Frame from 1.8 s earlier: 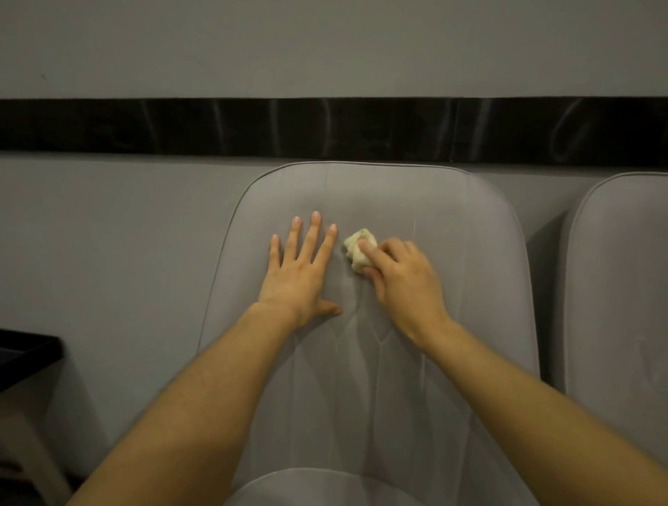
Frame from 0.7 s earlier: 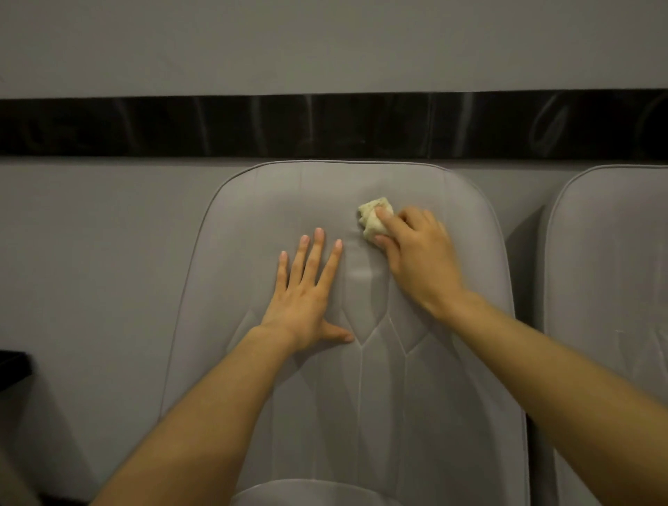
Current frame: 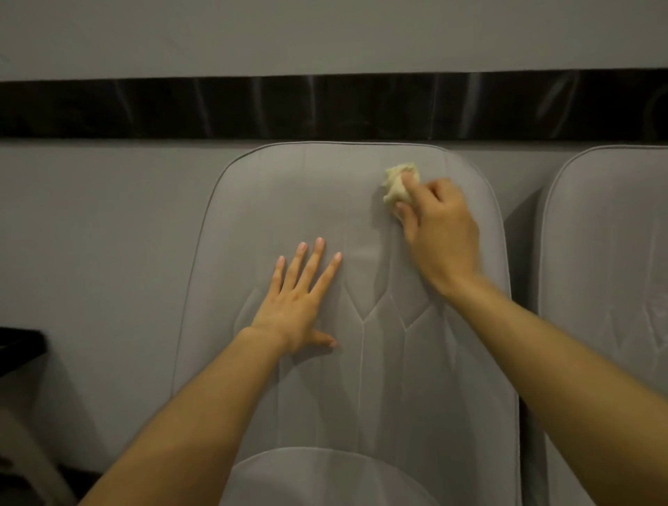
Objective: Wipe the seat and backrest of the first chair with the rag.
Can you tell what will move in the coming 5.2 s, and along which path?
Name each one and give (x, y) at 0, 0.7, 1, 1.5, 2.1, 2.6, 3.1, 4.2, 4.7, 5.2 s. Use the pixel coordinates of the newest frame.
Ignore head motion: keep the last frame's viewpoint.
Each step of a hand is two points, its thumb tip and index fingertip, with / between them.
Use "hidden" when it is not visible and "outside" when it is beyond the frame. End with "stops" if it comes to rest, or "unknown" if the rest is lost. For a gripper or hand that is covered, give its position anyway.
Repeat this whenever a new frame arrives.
crumpled pale yellow rag: (400, 184) (368, 282) (357, 302) (364, 312) (371, 318) (367, 307) (406, 284) (389, 418) (438, 369) (461, 289)
left hand: (337, 340)/(333, 250) (323, 362)/(326, 281) (317, 370)/(318, 290) (325, 366)/(318, 291) (307, 419)/(309, 343) (308, 425)/(311, 343) (337, 389)/(335, 316) (338, 442)/(345, 360) (395, 422)/(386, 332) (436, 380)/(403, 275)
right hand: (398, 202)/(403, 178) (374, 306)/(377, 279) (357, 316)/(363, 295) (368, 333)/(370, 308) (368, 340)/(376, 316) (369, 328)/(378, 303) (408, 310)/(415, 285) (403, 444)/(397, 414) (443, 388)/(451, 364) (466, 309)/(467, 282)

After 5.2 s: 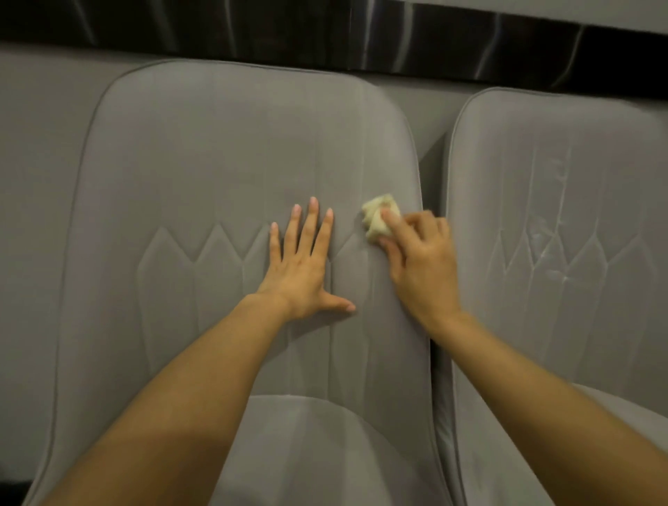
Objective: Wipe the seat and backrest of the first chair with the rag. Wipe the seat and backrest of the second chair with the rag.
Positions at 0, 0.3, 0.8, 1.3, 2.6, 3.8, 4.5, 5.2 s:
crumpled pale yellow rag: (380, 216) (391, 71) (384, 83) (460, 238) outside (598, 397) (495, 403) (553, 392)
left hand: (360, 307)/(325, 206) (378, 234)/(329, 130) (375, 227)/(329, 124) (407, 284)/(365, 207) outside/(544, 428) outside/(498, 403) (623, 505)/(497, 417) (628, 497)/(498, 405)
right hand: (384, 233)/(385, 210) (392, 86)/(400, 56) (388, 94)/(393, 71) (468, 242)/(460, 231) outside (613, 404)/(592, 388) (503, 405)/(483, 384) (556, 395)/(539, 393)

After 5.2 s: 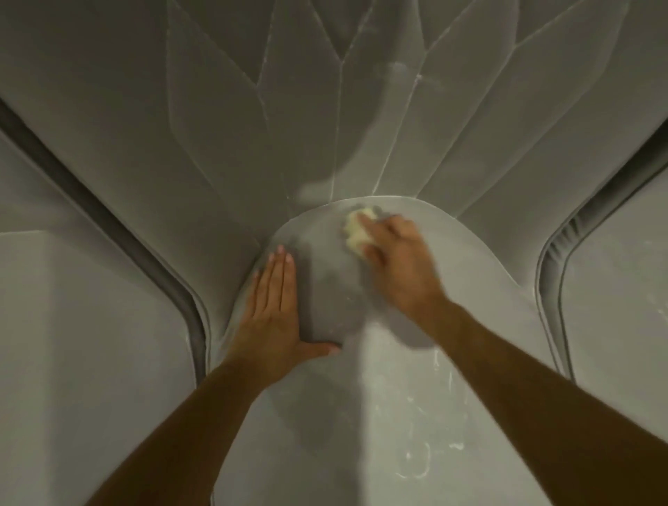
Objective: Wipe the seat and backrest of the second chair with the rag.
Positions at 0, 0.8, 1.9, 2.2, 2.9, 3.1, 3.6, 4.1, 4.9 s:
crumpled pale yellow rag: (360, 230) (404, 319) (403, 377) (520, 373) (455, 407) (398, 428) (395, 387) (336, 375) (319, 318)
left hand: (344, 339)/(287, 245) (393, 381)/(350, 268) (418, 471)/(365, 342) (395, 496)/(353, 353) outside/(323, 379) outside/(318, 387) outside/(273, 382) (326, 458)/(261, 357) (312, 472)/(241, 362)
right hand: (357, 236)/(347, 227) (415, 333)/(406, 306) (396, 408)/(405, 368) (526, 387)/(526, 358) (453, 437)/(461, 401) (399, 449)/(403, 409) (390, 407)/(400, 369) (348, 389)/(337, 358) (316, 321)/(317, 304)

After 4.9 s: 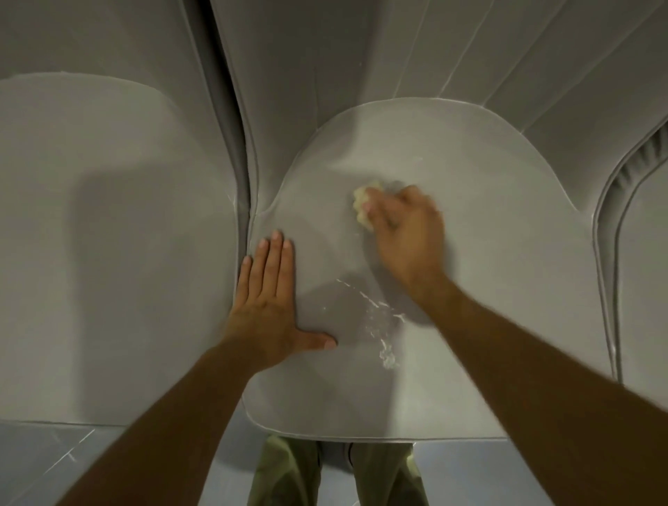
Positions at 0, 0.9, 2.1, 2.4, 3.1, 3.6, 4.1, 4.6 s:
crumpled pale yellow rag: (366, 206) (404, 238) (414, 154) (346, 283) (405, 235) (362, 300) (361, 343) (316, 350)
left hand: (342, 339)/(284, 233) (336, 367)/(285, 251) (348, 336)/(295, 226) (347, 335)/(290, 229) (348, 343)/(291, 239) (362, 403)/(289, 289) (333, 421)/(275, 317) (305, 435)/(259, 319)
right hand: (365, 204)/(365, 195) (405, 245)/(406, 223) (418, 154)/(418, 135) (354, 295)/(345, 276) (415, 245)/(417, 213) (382, 323)/(373, 294) (346, 369)/(359, 332) (335, 379)/(335, 342)

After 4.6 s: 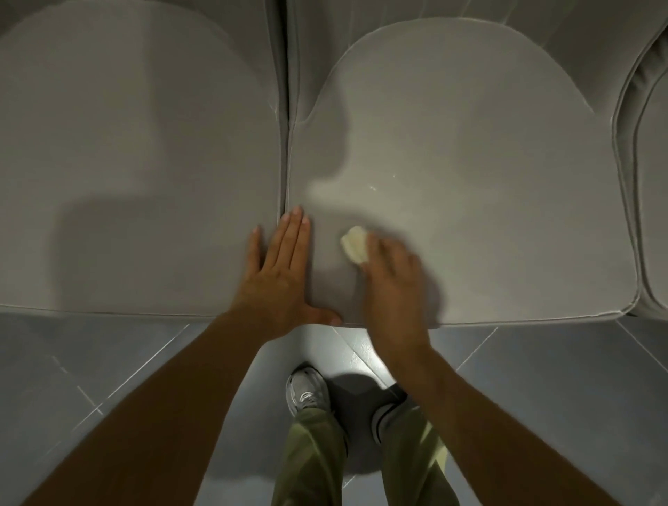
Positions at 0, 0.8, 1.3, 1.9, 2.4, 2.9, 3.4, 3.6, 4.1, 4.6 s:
crumpled pale yellow rag: (356, 245) (380, 209) (344, 235) (309, 310) (406, 290) (527, 278) (522, 243) (572, 101) outside (351, 1)
left hand: (353, 310)/(302, 220) (331, 315)/(285, 229) (316, 325)/(276, 236) (320, 334)/(276, 241) (400, 331)/(373, 214) (488, 325)/(484, 209) (507, 284)/(451, 209) (461, 212)/(464, 84) (347, 35)/outside (315, 74)/outside
right hand: (375, 271)/(374, 238) (384, 224)/(385, 202) (359, 248)/(358, 224) (331, 313)/(322, 288) (428, 304)/(419, 278) (553, 292)/(540, 270) (537, 260)/(531, 235) (590, 116)/(588, 87) outside (363, 4)/outside

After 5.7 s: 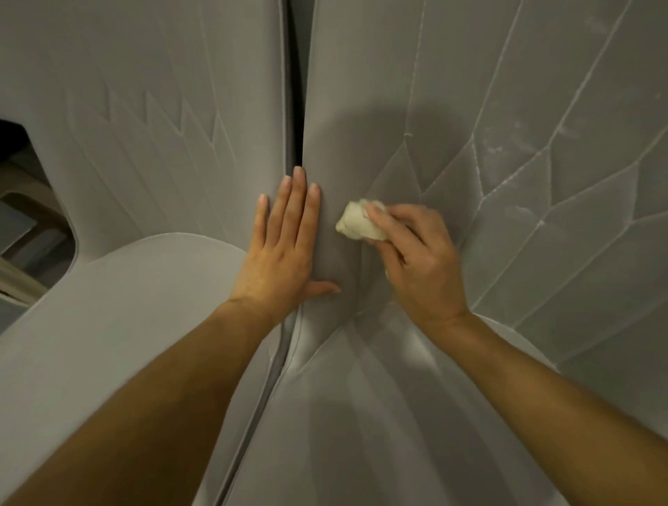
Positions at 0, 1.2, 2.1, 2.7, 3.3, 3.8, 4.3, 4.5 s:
crumpled pale yellow rag: (360, 220) outside outside outside outside outside (501, 52) (478, 70)
left hand: (339, 284)/(310, 182) (391, 139)/outside (410, 111)/outside (431, 112)/outside (423, 149)/outside (412, 180)/outside (365, 235)/(379, 94) (370, 236)/(378, 101)
right hand: (381, 219)/(375, 196) outside outside outside outside outside (519, 70)/(531, 7) (475, 84)/(505, 38)

